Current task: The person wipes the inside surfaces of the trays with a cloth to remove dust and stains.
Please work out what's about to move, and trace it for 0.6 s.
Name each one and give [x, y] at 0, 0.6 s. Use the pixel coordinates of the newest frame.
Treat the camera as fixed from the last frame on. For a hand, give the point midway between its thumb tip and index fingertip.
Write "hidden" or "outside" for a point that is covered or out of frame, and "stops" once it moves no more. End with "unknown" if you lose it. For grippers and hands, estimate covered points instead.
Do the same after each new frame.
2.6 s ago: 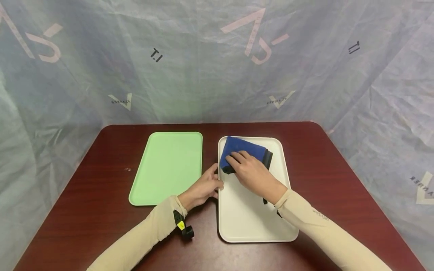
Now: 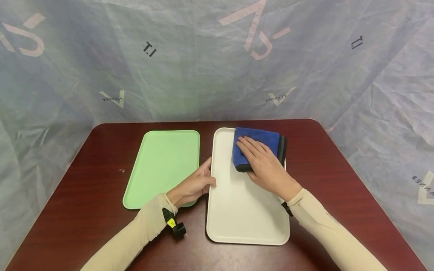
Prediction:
folded blue cloth with dark trim: [259, 151] [276, 151]
right hand: [244, 155] [261, 155]

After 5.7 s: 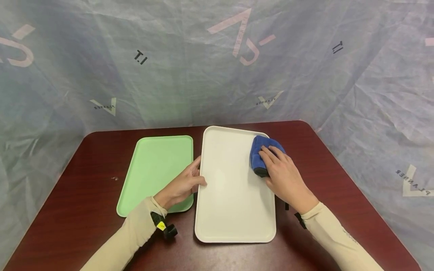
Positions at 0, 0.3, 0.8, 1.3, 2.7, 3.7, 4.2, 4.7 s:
folded blue cloth with dark trim: [269, 156] [269, 158] [269, 160] [259, 161] [233, 166] [268, 162] [274, 165] [271, 167]
right hand: [264, 163] [263, 166] [261, 167] [247, 168] [221, 173] [256, 170] [272, 173] [269, 169]

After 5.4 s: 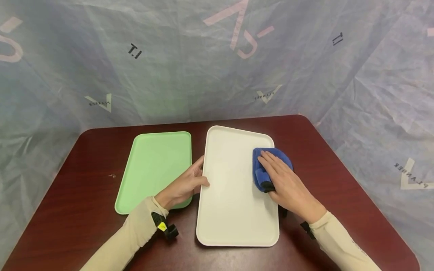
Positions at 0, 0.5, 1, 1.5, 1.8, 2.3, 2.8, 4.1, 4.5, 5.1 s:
folded blue cloth with dark trim: [273, 169] [254, 167] [234, 164] [236, 168] [247, 168] [272, 169] [275, 167] [245, 168] [237, 168] [239, 171]
right hand: [266, 171] [242, 170] [223, 169] [225, 174] [236, 172] [259, 171] [271, 171] [233, 172] [224, 172] [226, 175]

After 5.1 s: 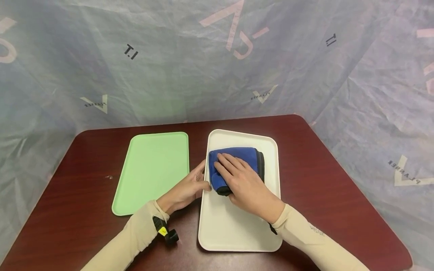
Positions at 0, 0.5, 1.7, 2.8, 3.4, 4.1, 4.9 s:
folded blue cloth with dark trim: [236, 170] [257, 171] [274, 169] [259, 172] [236, 166] [235, 171] [264, 173]
right hand: [224, 174] [245, 174] [268, 172] [245, 175] [224, 171] [223, 176] [253, 175]

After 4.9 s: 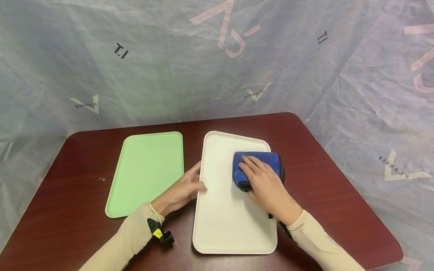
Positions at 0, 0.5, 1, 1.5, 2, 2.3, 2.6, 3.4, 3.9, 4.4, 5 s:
folded blue cloth with dark trim: [258, 171] [269, 171] [270, 177] [266, 176] [245, 171] [235, 169] [232, 169] [242, 174] [263, 176] [271, 177] [272, 180]
right hand: [247, 174] [264, 174] [265, 180] [256, 179] [234, 175] [223, 173] [219, 174] [231, 180] [251, 180] [265, 181] [265, 184]

